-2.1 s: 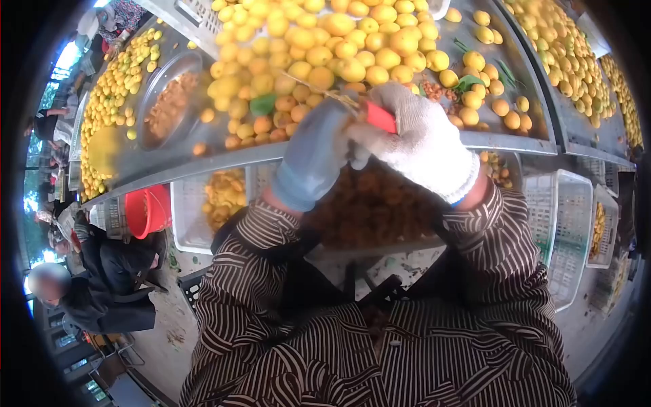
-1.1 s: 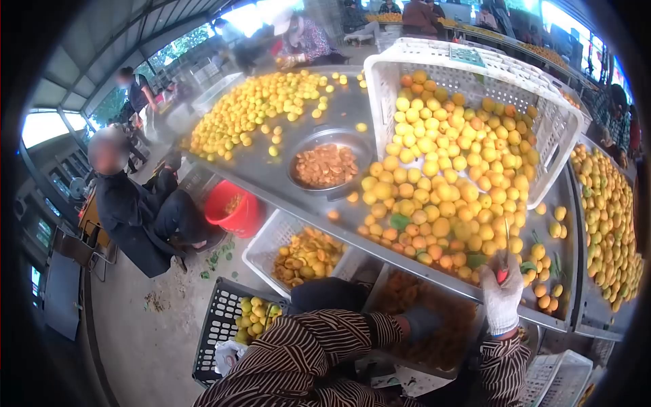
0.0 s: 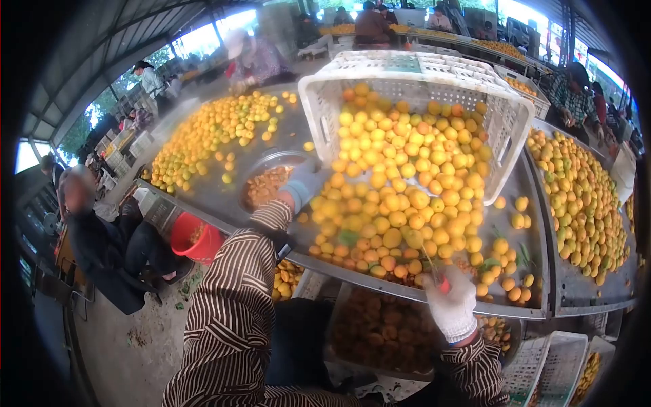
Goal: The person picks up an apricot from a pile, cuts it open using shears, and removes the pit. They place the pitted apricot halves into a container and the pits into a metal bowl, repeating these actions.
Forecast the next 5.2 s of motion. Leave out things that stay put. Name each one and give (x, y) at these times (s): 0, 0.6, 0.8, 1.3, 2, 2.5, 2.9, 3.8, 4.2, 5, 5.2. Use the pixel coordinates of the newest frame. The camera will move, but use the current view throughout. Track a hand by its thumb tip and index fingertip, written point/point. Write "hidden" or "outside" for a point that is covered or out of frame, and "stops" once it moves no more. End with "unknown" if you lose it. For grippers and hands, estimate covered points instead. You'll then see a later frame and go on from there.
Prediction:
red-handled curved cutting tool: (438, 279) (436, 275) (449, 267) (438, 261) (427, 266) (425, 268) (414, 272) (433, 258) (435, 265) (410, 268) (411, 266)
small apricot piece: hidden hidden (323, 145) (313, 186) (324, 183) hidden hidden hidden hidden hidden hidden
left hand: (324, 173)/(322, 168) (343, 168)/(340, 160) (332, 152)/(322, 142) (323, 196)/(329, 197) (330, 188)/(323, 185) (323, 184)/(325, 175) (317, 186)/(319, 183) (345, 182)/(342, 168) (393, 268)/(398, 242) (401, 278)/(405, 259) (397, 277)/(401, 257)
right hand: (427, 281)/(436, 273) (430, 281)/(435, 270) (436, 273)/(443, 267) (428, 270)/(435, 271) (422, 275)/(432, 268) (422, 277)/(431, 270) (416, 280)/(423, 273) (428, 268)/(436, 262) (420, 283)/(418, 272) (407, 277)/(412, 266) (403, 277)/(407, 267)

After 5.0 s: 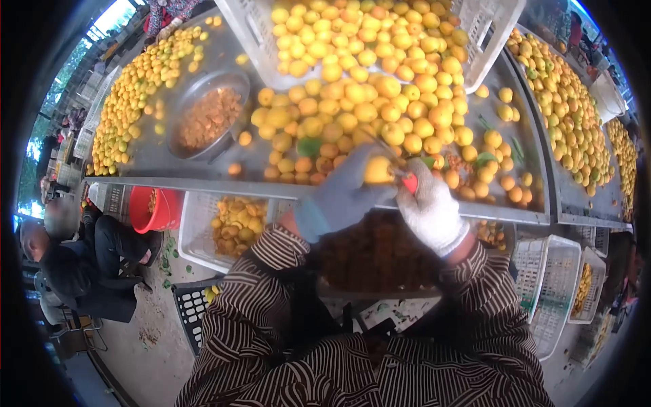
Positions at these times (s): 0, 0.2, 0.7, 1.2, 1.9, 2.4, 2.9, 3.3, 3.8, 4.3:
red-handled curved cutting tool: (401, 173) (401, 170) (400, 169) (416, 174) (404, 192) (401, 189) (395, 191) (402, 187) (392, 185) (402, 177)
yellow apricot: (378, 170) (374, 171) (376, 171) (364, 145) (359, 162) (371, 149) (360, 147) (365, 149) (368, 153) (376, 151)
left hand: (394, 189)/(394, 162) (388, 189)/(387, 161) (388, 195)/(391, 155) (373, 156)/(380, 126) (357, 172)/(375, 149) (342, 137)/(392, 136) (337, 129)/(388, 137) (355, 139)/(368, 121) (353, 136)/(388, 145) (375, 162)/(363, 137)
right hand: (399, 186)/(403, 170) (393, 186)/(395, 172) (387, 213)/(379, 221) (401, 192)/(408, 190) (402, 206)/(410, 193) (390, 198)/(399, 196) (384, 202)/(393, 200) (393, 199)/(407, 200) (381, 198)/(392, 195) (392, 192)/(400, 194)

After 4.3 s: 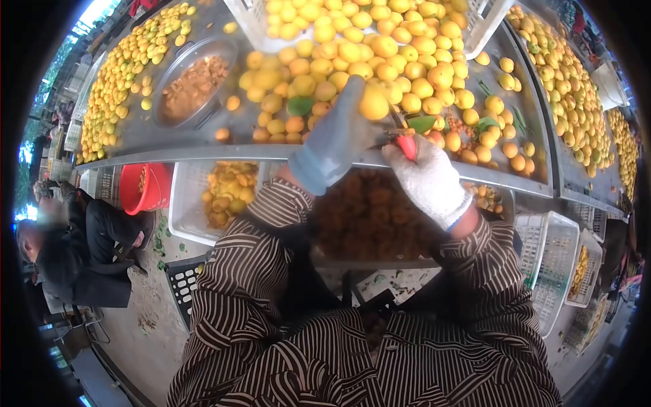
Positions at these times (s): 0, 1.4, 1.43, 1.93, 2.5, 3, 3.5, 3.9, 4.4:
red-handled curved cutting tool: (402, 132) (463, 96) (467, 94) (428, 112) (566, 116) (553, 110) (548, 114) (541, 148) (536, 163)
yellow apricot: (373, 104) (420, 119) (418, 120) (388, 142) (419, 228) (412, 217) (404, 207) (429, 191) (439, 188)
left hand: (372, 114)/(358, 91) (412, 107)/(413, 77) (408, 108)/(411, 77) (391, 127)/(398, 121) (418, 225)/(407, 214) (393, 185)/(389, 173) (422, 193)/(418, 192) (435, 203)/(441, 167) (445, 187)/(445, 170)
right hand: (391, 148)/(400, 151) (448, 106)/(429, 126) (450, 103)/(431, 123) (415, 137)/(403, 133) (546, 108)/(521, 99) (527, 104)/(513, 106) (521, 109)/(504, 105) (511, 129)/(506, 161) (505, 131)/(495, 156)

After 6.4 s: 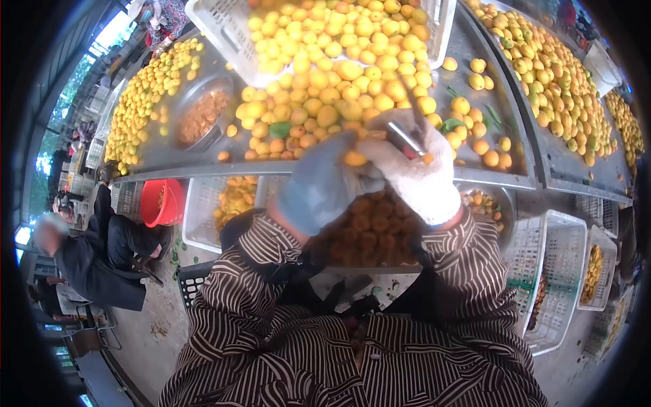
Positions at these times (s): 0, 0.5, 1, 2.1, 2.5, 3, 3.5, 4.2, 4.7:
red-handled curved cutting tool: (415, 138) (442, 109) (429, 114) (373, 138) (447, 107) (454, 111) (438, 112) (357, 139) (359, 138)
brown apricot pit: hidden (399, 111) (388, 117) hidden hidden hidden hidden hidden hidden
left hand: (355, 141)/(376, 138) (351, 190)/(348, 181) (347, 187)/(351, 185) (184, 94)/(211, 84) (312, 76)/(308, 60) (351, 50)/(349, 40) (354, 53)/(354, 45) (321, 142)/(337, 117) (340, 155)/(343, 128)
right hand: (365, 147)/(374, 125) (384, 123)/(392, 111) (375, 127)/(384, 117) (363, 143)/(372, 128) (410, 105)/(409, 104) (416, 106)/(418, 100) (403, 109)/(407, 100) (345, 156)/(351, 149) (351, 153)/(356, 142)

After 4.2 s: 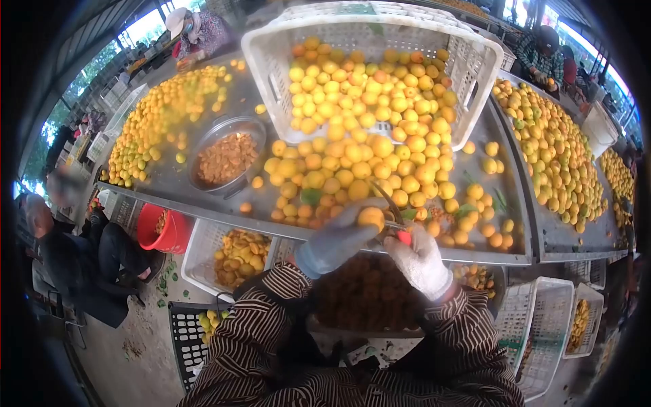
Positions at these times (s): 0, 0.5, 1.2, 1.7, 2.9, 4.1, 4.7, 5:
red-handled curved cutting tool: (399, 227) (396, 223) (398, 227) (393, 225) (393, 239) (390, 244) (383, 242) (385, 239)
orange-yellow apricot: (371, 219) (373, 222) (374, 229) (366, 223) (342, 199) (346, 206) (348, 205) (352, 204)
left hand: (371, 229)/(384, 204) (379, 238)/(385, 214) (379, 242)/(378, 213) (373, 238)/(380, 203) (340, 210)/(358, 181) (347, 219)/(366, 185) (333, 203)/(371, 190) (346, 206)/(365, 190)
right hand: (387, 242)/(391, 235) (387, 236)/(392, 226) (384, 245)/(381, 238) (378, 255)/(371, 260) (378, 250)/(381, 242) (380, 251)/(387, 245) (374, 250)/(381, 243) (378, 247)/(387, 243)

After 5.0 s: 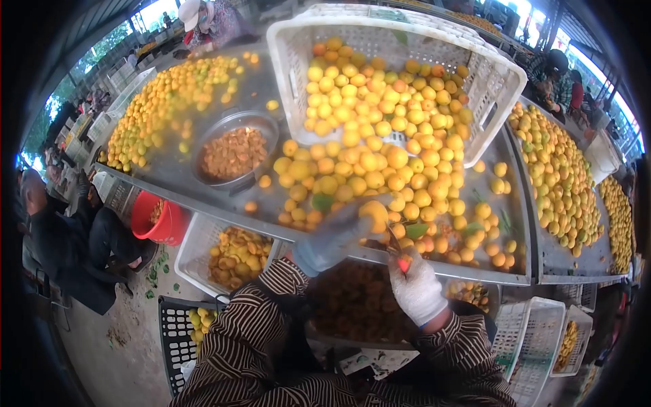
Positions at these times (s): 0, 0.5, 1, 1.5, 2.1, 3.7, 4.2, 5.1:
red-handled curved cutting tool: (400, 253) (393, 252) (396, 249) (393, 252) (411, 249) (386, 254) (498, 228) (489, 238)
orange-yellow apricot: (373, 216) (381, 218) (377, 219) (386, 226) (391, 245) (381, 234) (400, 264) (405, 283)
left hand: (370, 219)/(385, 202) (366, 205)/(401, 210) (383, 229)/(384, 211) (373, 210)/(394, 219) (393, 234)/(401, 225) (383, 235)/(390, 221) (405, 231)/(411, 268) (410, 255)/(411, 259)
right hand: (393, 261)/(401, 257) (383, 260)/(389, 250) (385, 260)/(393, 255) (382, 259)/(390, 246) (384, 264)/(390, 230) (369, 264)/(394, 228) (479, 218)/(464, 236) (463, 224)/(457, 245)

